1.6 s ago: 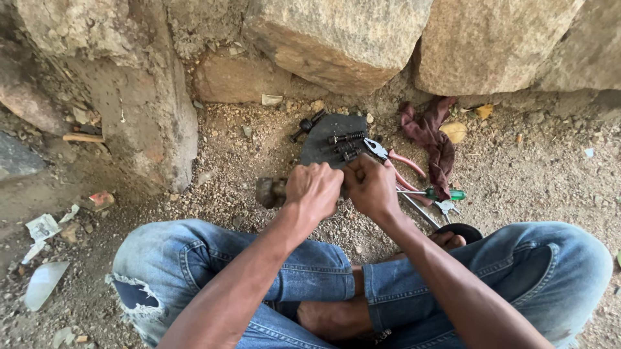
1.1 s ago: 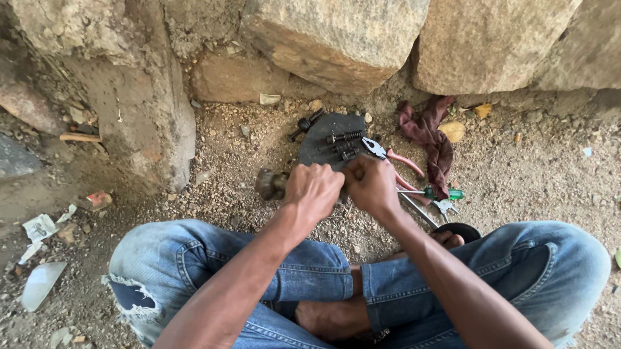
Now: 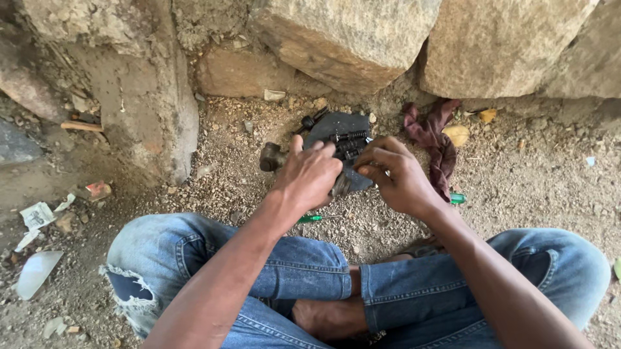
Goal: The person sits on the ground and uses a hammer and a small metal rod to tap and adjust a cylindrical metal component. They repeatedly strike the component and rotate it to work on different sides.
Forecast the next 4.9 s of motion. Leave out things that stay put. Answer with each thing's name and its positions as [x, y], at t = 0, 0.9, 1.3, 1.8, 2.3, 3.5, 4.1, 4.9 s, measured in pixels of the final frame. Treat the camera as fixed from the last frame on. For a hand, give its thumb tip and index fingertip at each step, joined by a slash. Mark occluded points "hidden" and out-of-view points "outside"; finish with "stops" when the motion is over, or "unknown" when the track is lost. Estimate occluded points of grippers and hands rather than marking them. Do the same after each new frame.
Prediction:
grey cast metal cylinder with flange: [284, 162] [290, 154] [294, 149] [297, 146] [292, 144] [292, 151] [292, 150] [309, 137]
left hand: [317, 178]/[324, 181] [322, 183]/[330, 176] [322, 176]/[334, 172] [327, 166]/[338, 166] [327, 161]/[336, 163] [326, 177]/[332, 182] [332, 172]/[336, 179] [339, 155]/[352, 149]
right hand: [359, 171]/[355, 164] [364, 169]/[349, 178] [370, 170]/[352, 180] [372, 173]/[355, 173] [370, 162]/[366, 156] [366, 176]/[350, 186] [368, 178]/[354, 183] [358, 174]/[351, 172]

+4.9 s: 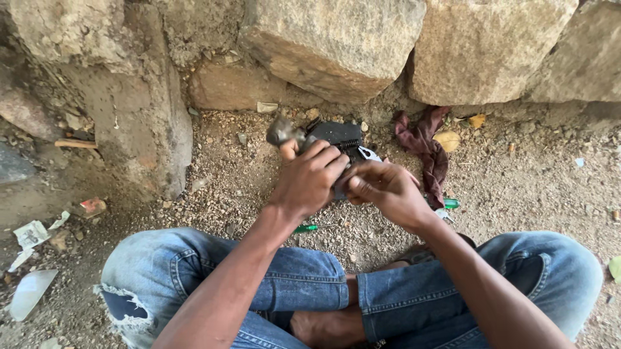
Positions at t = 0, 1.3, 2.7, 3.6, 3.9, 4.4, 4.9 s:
grey cast metal cylinder with flange: [303, 147] [301, 148] [307, 149] [301, 135] [308, 142] stops
left hand: [333, 164]/[345, 158] [324, 146]/[318, 148] [312, 140]/[307, 139] [318, 126]/[309, 125] [330, 141]/[311, 133] [333, 145]/[307, 128] [333, 148]/[304, 126]
right hand: [352, 183]/[345, 180] [353, 180]/[339, 186] [360, 179]/[346, 175] [367, 160]/[361, 158] [359, 173]/[345, 176] [360, 178]/[346, 182] [357, 183]/[341, 182]

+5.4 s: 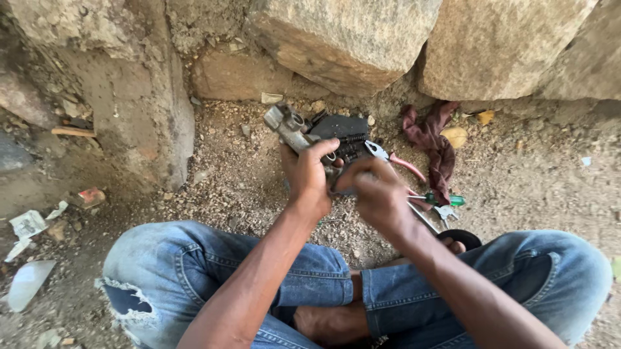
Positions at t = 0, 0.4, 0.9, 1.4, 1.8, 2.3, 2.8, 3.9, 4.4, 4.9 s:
left hand: [333, 141]/[305, 128] [330, 143]/[305, 131] [324, 141]/[317, 118] [332, 147]/[317, 125] [321, 144]/[318, 123] [309, 141]/[321, 120] [313, 124]/[315, 120] [312, 136]/[299, 128] [309, 131]/[296, 120] [312, 134]/[296, 122]
right hand: [363, 180]/[348, 186] [361, 188]/[341, 190] [378, 160]/[368, 160] [362, 170]/[347, 179] [393, 149]/[382, 145] [378, 158]/[370, 153] [358, 166]/[350, 160] [358, 186]/[337, 187] [360, 190]/[338, 184] [363, 172]/[348, 176]

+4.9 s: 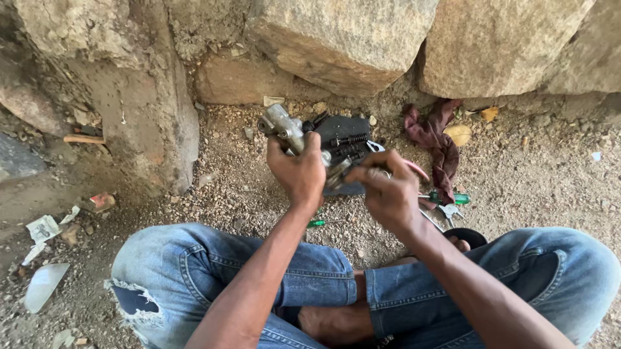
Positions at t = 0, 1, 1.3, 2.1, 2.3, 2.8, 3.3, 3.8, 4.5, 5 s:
left hand: [315, 136]/[299, 124] [325, 136]/[307, 136] [323, 139]/[306, 130] [316, 138]/[301, 126] [315, 140]/[297, 122] [314, 136]/[295, 116] [304, 135]/[286, 117] [315, 138]/[289, 111] [318, 135]/[299, 129] [317, 137]/[304, 128]
right hand: [366, 172]/[351, 176] [363, 176]/[350, 183] [366, 179]/[351, 182] [364, 179]/[346, 181] [364, 177]/[348, 181] [363, 188]/[346, 195] [380, 159]/[372, 159] [353, 174]/[357, 174] [349, 171]/[353, 174] [374, 161]/[377, 160]

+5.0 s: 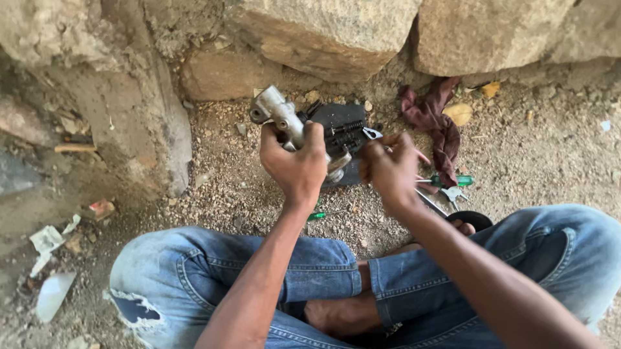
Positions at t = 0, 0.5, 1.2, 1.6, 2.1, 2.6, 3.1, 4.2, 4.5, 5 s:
grey cast metal cylinder with flange: [297, 133] [300, 121] [302, 133] [303, 134] [302, 135] [293, 141] [303, 144] [282, 145] stops
left hand: [312, 127]/[298, 118] [314, 112]/[303, 109] [324, 136]/[288, 117] [325, 136]/[287, 117] [322, 139]/[286, 124] [313, 137]/[299, 133] [301, 132]/[309, 128] [297, 136]/[276, 124] [295, 132]/[277, 124] [294, 132]/[288, 127]
right hand: [373, 147]/[376, 146] [382, 140]/[373, 131] [359, 180]/[338, 179] [364, 156]/[350, 159] [353, 184]/[333, 181] [394, 134]/[380, 127] [354, 154]/[352, 146] [330, 177]/[329, 166] [330, 172]/[322, 170] [356, 157]/[344, 157]

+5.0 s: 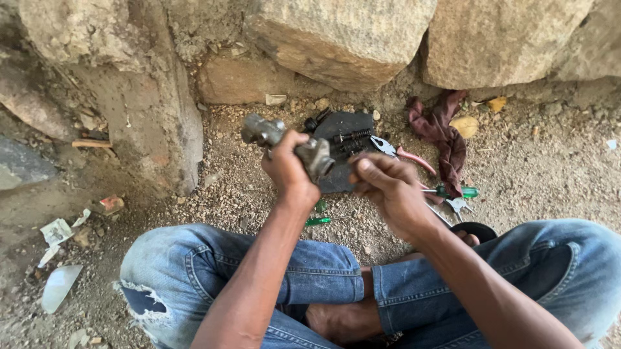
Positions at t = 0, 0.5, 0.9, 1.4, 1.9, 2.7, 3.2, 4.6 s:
grey cast metal cylinder with flange: [289, 145] [290, 147] [290, 151] [316, 162] [344, 165] [350, 160] [335, 178] [329, 173]
left hand: [303, 138]/[297, 133] [299, 138]/[293, 133] [300, 139]/[288, 137] [316, 146]/[328, 142] [336, 144]/[353, 176] [368, 167]/[358, 171] [354, 188]/[352, 192] [349, 171]/[341, 178]
right hand: [362, 164]/[350, 164] [343, 177]/[339, 169] [338, 186]/[332, 173] [341, 178]/[325, 152] [357, 166]/[346, 140] [370, 162]/[361, 129] [358, 167]/[347, 146] [358, 162]/[349, 153]

